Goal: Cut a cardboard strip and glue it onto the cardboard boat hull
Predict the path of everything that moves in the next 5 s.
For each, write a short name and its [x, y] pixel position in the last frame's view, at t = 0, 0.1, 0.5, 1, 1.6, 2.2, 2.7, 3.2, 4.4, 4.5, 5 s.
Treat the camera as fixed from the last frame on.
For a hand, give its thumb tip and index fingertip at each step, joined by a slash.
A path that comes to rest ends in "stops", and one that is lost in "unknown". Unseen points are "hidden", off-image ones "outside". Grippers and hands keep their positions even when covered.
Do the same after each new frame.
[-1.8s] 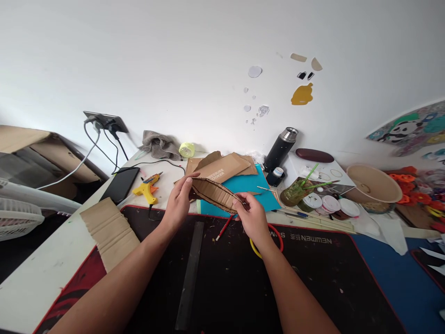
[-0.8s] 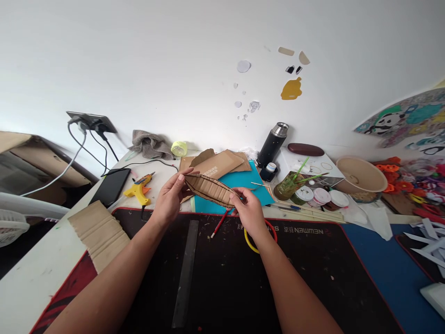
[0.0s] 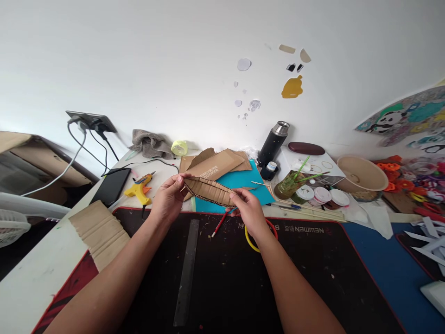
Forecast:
cardboard boat hull: [209, 191] [208, 191] [207, 185] [206, 185] [212, 188] [214, 188] [217, 185] [216, 184] [213, 186] [214, 188] [211, 185]
left hand: [184, 176]/[184, 177] [184, 175]/[183, 176] [178, 173]/[178, 174] [177, 174]/[177, 174] [184, 176]/[186, 177] [187, 175]/[188, 176] [195, 182]/[193, 172] [192, 181]/[190, 171] [197, 186]/[196, 172] [199, 186]/[198, 173] [196, 184]/[194, 174]
right hand: [228, 192]/[228, 193] [228, 191]/[228, 193] [238, 184]/[233, 188] [236, 186]/[235, 184] [244, 182]/[245, 187] [246, 182]/[247, 187] [247, 181]/[248, 186] [245, 182]/[245, 183] [245, 182]/[243, 183] [244, 183]/[242, 183] [249, 181]/[245, 183]

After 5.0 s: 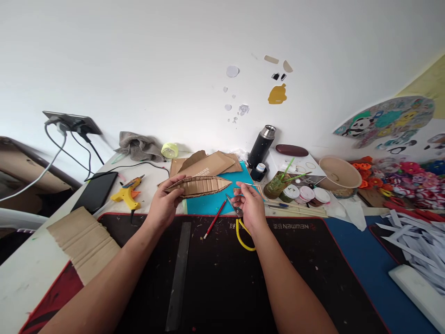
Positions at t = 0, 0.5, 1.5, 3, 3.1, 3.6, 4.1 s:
cardboard boat hull: [202, 186] [204, 188] [190, 241] [198, 236] [197, 238] [196, 242] [197, 245]
left hand: [187, 187]/[185, 177] [191, 189]/[189, 178] [211, 208]/[208, 213] [212, 199]/[210, 206] [211, 198]/[208, 206] [212, 201]/[209, 208] [214, 204]/[212, 208]
right hand: [240, 182]/[236, 184] [235, 183]/[233, 186] [211, 199]/[212, 203] [210, 203]/[210, 203] [209, 204]/[209, 204] [209, 205]/[210, 205] [210, 205]/[211, 207]

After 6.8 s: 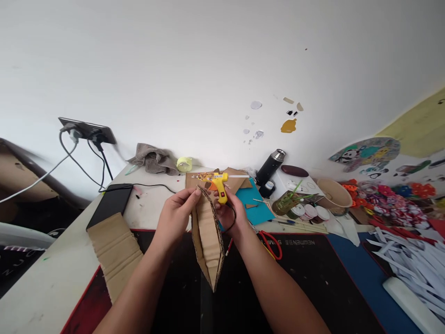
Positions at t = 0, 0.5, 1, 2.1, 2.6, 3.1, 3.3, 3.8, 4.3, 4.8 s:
cardboard boat hull: [208, 238] [219, 246] [221, 249] [216, 242] [212, 233] [214, 236] stops
yellow hot glue gun: hidden [235, 196] [238, 200] [255, 200] [243, 210] stops
left hand: [206, 190]/[209, 193] [227, 203]/[226, 207] [231, 207]/[228, 210] [221, 199]/[219, 204] [212, 195]/[210, 197] [214, 198]/[213, 198] [215, 198]/[214, 198] stops

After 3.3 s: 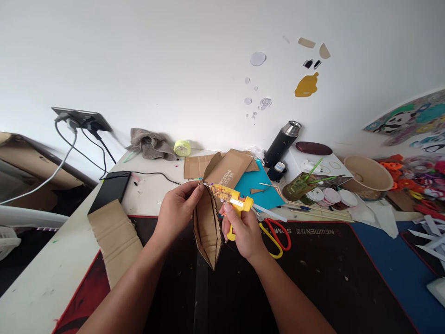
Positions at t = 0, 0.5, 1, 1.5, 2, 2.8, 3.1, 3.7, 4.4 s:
right hand: [226, 201]/[220, 214] [225, 201]/[220, 216] [224, 200]/[222, 216] [224, 200]/[225, 219] [222, 201]/[226, 220] [222, 202]/[226, 222] [223, 202]/[227, 224] stops

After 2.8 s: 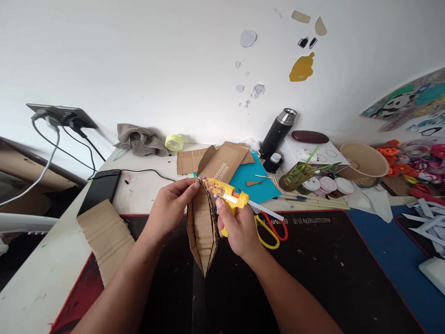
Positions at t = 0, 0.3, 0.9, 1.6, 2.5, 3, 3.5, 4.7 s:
cardboard boat hull: [202, 228] [202, 227] [201, 226] [201, 226] [202, 217] [200, 216] [202, 228] [196, 241]
yellow hot glue gun: [229, 196] [229, 196] [229, 197] [230, 197] [228, 197] [225, 196] [238, 188] [230, 190]
left hand: [205, 182]/[207, 183] [203, 181]/[207, 182] [202, 180]/[205, 180] [205, 181]/[206, 182] [200, 181]/[201, 178] [195, 176]/[195, 176] [207, 183]/[207, 186] [215, 190]/[210, 195]
right hand: [215, 197]/[220, 217] [215, 197]/[222, 219] [215, 199]/[222, 221] [216, 199]/[221, 220] [213, 199]/[220, 219] [211, 200]/[217, 217] [231, 187]/[218, 193] [229, 189]/[210, 193]

